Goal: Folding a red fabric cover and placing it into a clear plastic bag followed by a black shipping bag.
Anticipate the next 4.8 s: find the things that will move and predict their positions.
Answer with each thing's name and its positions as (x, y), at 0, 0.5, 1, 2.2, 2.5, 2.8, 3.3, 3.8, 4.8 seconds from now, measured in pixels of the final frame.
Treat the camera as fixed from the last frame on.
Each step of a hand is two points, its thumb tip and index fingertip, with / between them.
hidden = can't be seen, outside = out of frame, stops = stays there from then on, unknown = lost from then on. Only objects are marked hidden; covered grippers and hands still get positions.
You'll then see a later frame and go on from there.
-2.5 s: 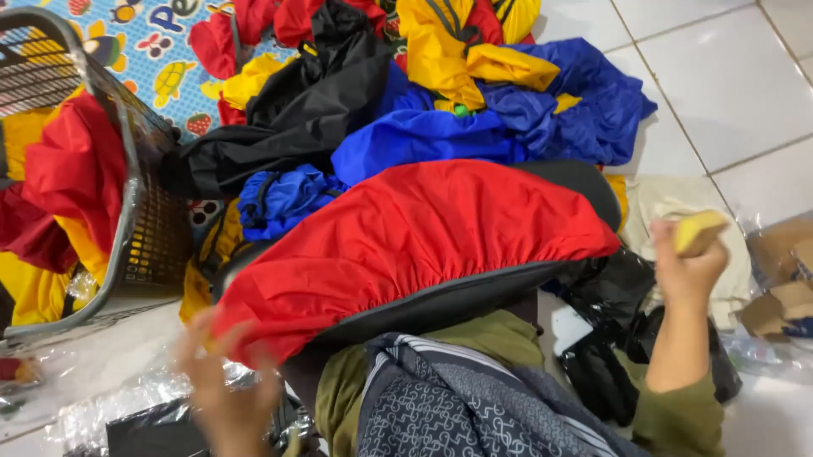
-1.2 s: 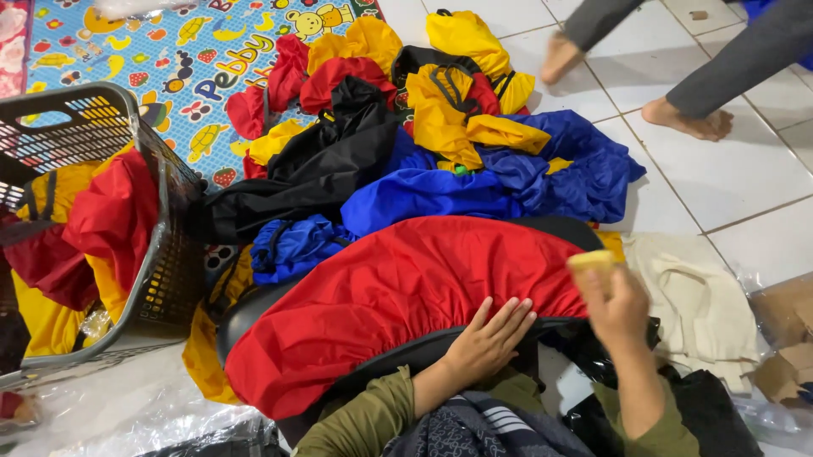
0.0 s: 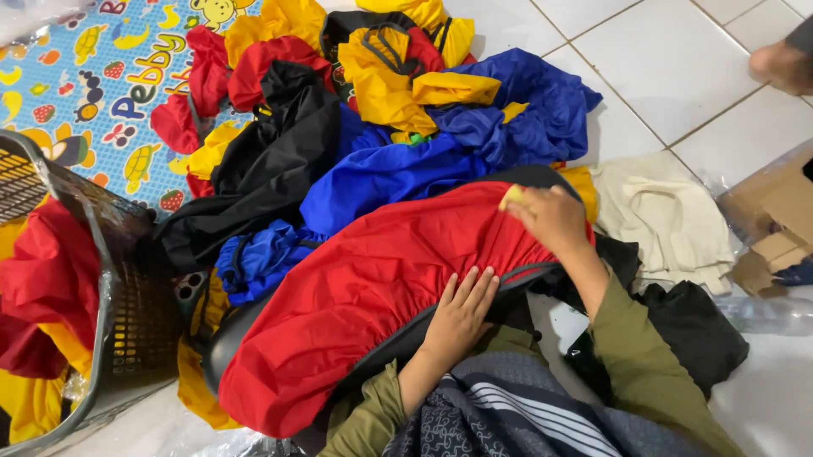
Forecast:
red fabric cover with gray elastic trim: (387, 279) (388, 279) (397, 279) (389, 268) (388, 269) (391, 266) (379, 266) (395, 255) (402, 252)
yellow sponge: (513, 198) (507, 189) (489, 185) (390, 304) (385, 226) (333, 315) (295, 297) (279, 287) (268, 317)
left hand: (487, 327)/(497, 279) (485, 328)/(495, 281) (475, 337)/(469, 285) (383, 331)/(335, 311) (370, 341)/(305, 317) (366, 341)/(269, 352) (355, 343)/(256, 379) (318, 357)/(236, 370) (227, 425)/(228, 417)
right hand: (508, 211)/(527, 204) (501, 203)/(523, 196) (482, 199)/(506, 188) (388, 319)/(399, 299) (380, 237)/(406, 230) (340, 321)/(344, 302) (300, 307)/(311, 293) (276, 301)/(301, 289) (261, 330)/(289, 317)

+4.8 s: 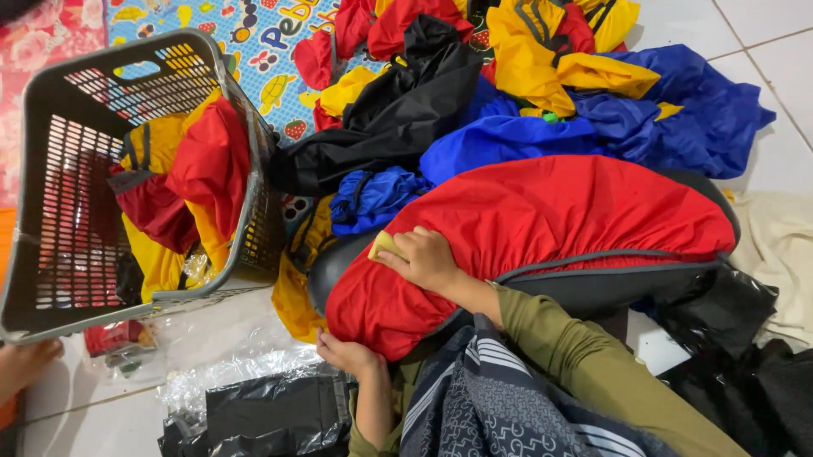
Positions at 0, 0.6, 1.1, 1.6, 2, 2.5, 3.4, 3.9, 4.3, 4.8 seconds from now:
red fabric cover with gray elastic trim: (523, 222) (518, 220) (539, 220) (508, 222) (552, 157) (513, 239) (498, 215) (517, 239) (512, 235) (494, 236)
yellow sponge: (385, 248) (378, 385) (397, 322) (452, 322) outside (811, 221) (782, 151) (764, 255) (789, 242) (727, 234)
left hand: (320, 334)/(318, 329) (303, 324)/(306, 315) (370, 346)/(341, 327) (411, 338)/(414, 300) (346, 245)/(307, 247) (389, 303)/(395, 298) (286, 242)/(277, 201) (331, 324)/(335, 329) (452, 304)/(457, 282) (601, 309)/(618, 271)
right hand: (378, 257)/(402, 254) (365, 359)/(388, 356) (387, 313)/(396, 299) (411, 337)/(463, 317) outside (757, 220)/(780, 217) (742, 166)/(778, 150) (719, 257)/(737, 250) (748, 235)/(791, 241) (711, 231)/(738, 237)

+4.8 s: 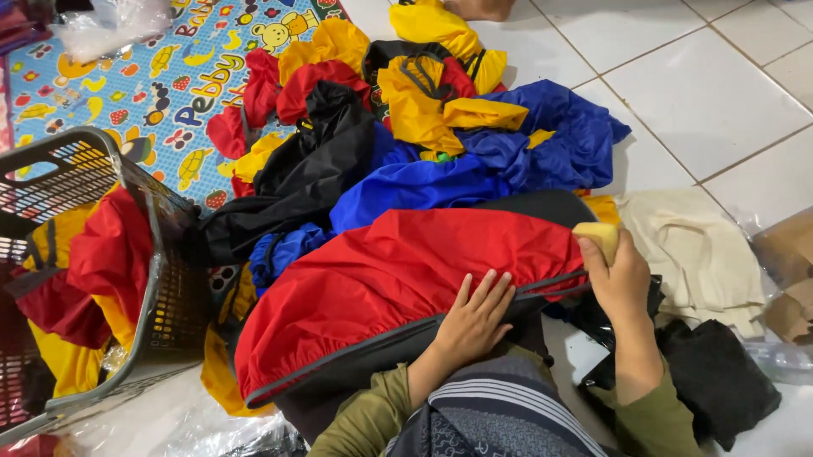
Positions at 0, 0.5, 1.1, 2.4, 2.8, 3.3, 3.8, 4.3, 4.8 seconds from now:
yellow sponge: (597, 239) (634, 216) (486, 286) (468, 277) (469, 276) (438, 301) (418, 288) (411, 312) (369, 329)
left hand: (511, 325)/(516, 287) (506, 326)/(517, 295) (509, 331)/(511, 301) (464, 339)/(459, 307) (452, 332)/(459, 314) (453, 331)/(458, 319) (453, 328)/(455, 312) (396, 334)/(390, 336) (393, 340)/(387, 342)
right hand: (582, 238)/(608, 239) (619, 217)/(642, 232) (482, 301)/(496, 286) (460, 288)/(480, 282) (461, 286)/(481, 281) (436, 316)/(445, 298) (423, 298)/(420, 281) (413, 324)/(419, 305) (373, 346)/(376, 324)

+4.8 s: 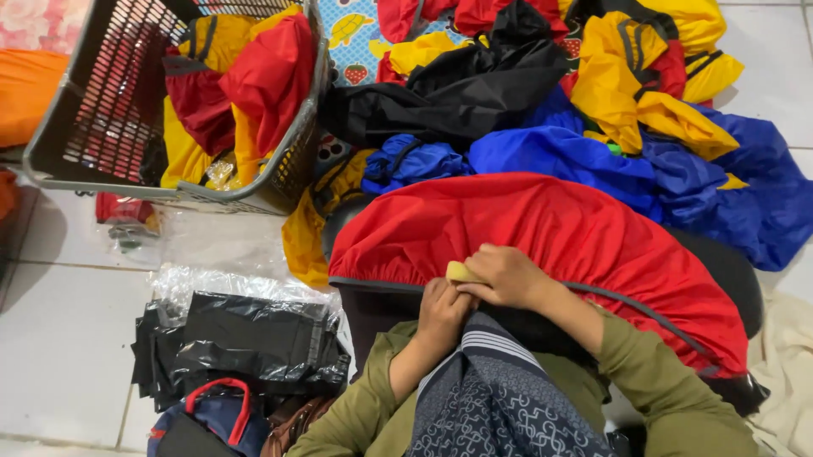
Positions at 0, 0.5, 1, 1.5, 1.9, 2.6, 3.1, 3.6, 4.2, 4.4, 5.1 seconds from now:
yellow sponge: (462, 273) (496, 216) (475, 182) (437, 194) (405, 243) (441, 168) (374, 212) (368, 195) (576, 197) (568, 243) (635, 260)
left hand: (481, 296)/(473, 294) (446, 265)/(425, 234) (428, 280)/(378, 231) (427, 283)/(371, 233) (428, 282)/(371, 233) (427, 286)/(365, 234) (423, 279)/(334, 267) (424, 282)/(340, 257) (428, 280)/(340, 264) (495, 299)/(484, 267) (516, 302)/(522, 289)
right hand: (460, 290)/(470, 272) (491, 224)/(515, 228) (470, 190)/(492, 192) (436, 202)/(454, 200) (402, 254)/(421, 242) (435, 179)/(455, 179) (370, 225)/(385, 211) (362, 209)/(381, 200) (569, 202)/(588, 222) (561, 251)/(581, 261) (623, 269)/(643, 282)

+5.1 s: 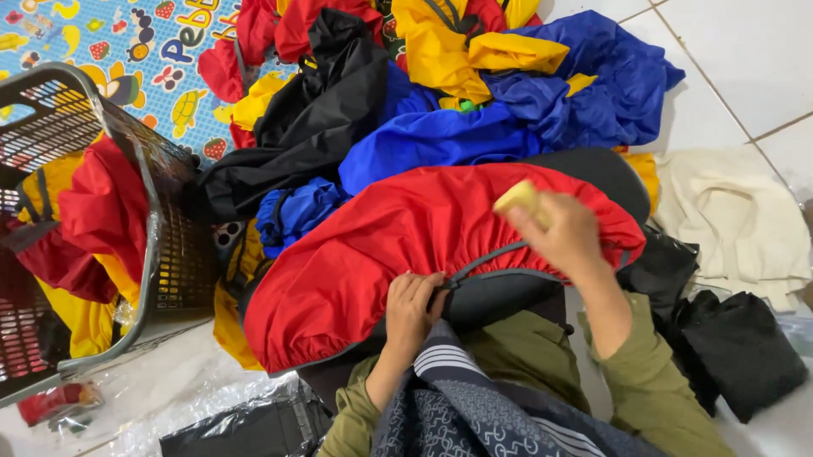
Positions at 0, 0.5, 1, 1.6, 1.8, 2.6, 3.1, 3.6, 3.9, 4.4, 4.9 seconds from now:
red fabric cover with gray elastic trim: (432, 235) (433, 238) (433, 235) (434, 237) (438, 238) (430, 234) (439, 235) (401, 252) (399, 259) (395, 262) (386, 264)
yellow sponge: (520, 201) (473, 213) (421, 238) (429, 247) (549, 149) (652, 237) (679, 236) (546, 280) (412, 307) (424, 293) (518, 224)
left hand: (445, 289)/(443, 276) (441, 289)/(449, 283) (441, 289)/(448, 283) (445, 290)/(448, 286) (447, 292)/(448, 281) (522, 263)/(528, 257) (539, 263)/(536, 222) (537, 266)/(541, 247) (476, 277)/(488, 263) (493, 302)/(508, 304) (512, 281)/(499, 245)
right hand: (512, 214)/(537, 216) (466, 229)/(495, 225) (419, 256)/(442, 241) (435, 259)/(439, 246) (545, 160)/(567, 166) (623, 244)/(656, 255) (650, 237)/(667, 230) (502, 273)/(536, 277) (422, 298)/(425, 297) (440, 288)/(445, 288) (493, 231)/(502, 226)

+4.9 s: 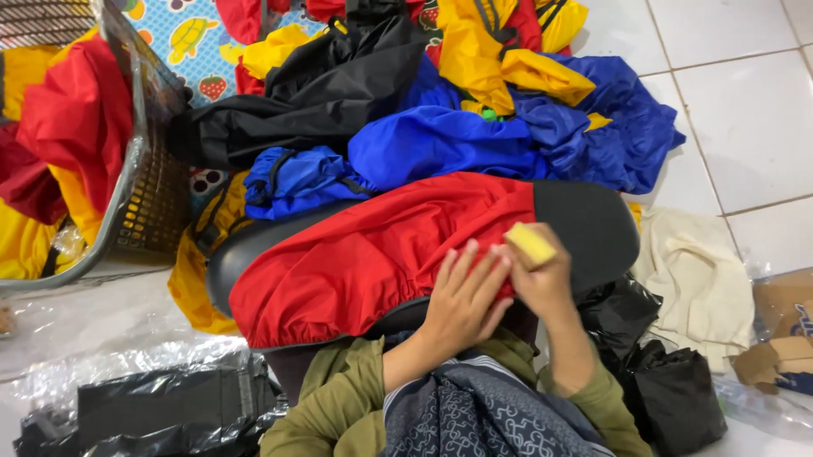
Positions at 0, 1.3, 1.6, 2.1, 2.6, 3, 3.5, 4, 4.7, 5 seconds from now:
red fabric cover with gray elastic trim: (394, 254) (405, 252) (405, 256) (411, 252) (406, 257) (405, 254) (437, 241) (435, 243) (433, 248) (430, 247)
yellow sponge: (530, 244) (480, 240) (524, 225) (440, 248) (439, 251) (441, 253) (439, 252) (441, 256) (408, 213) (333, 188)
left hand: (512, 299)/(510, 261) (490, 284)/(472, 240) (447, 285)/(440, 255) (279, 340)/(206, 300) (225, 324)/(223, 313) (242, 331)/(186, 299) (357, 293)/(365, 261) (442, 301)/(432, 261) (448, 310)/(452, 279) (446, 317)/(450, 282)
right hand: (504, 245)/(513, 242) (465, 250)/(477, 224) (515, 222)/(534, 202) (448, 256)/(441, 233) (431, 265)/(438, 233) (423, 271)/(440, 232) (422, 275)/(440, 234) (436, 266)/(439, 236) (413, 234)/(389, 229) (341, 193)/(321, 194)

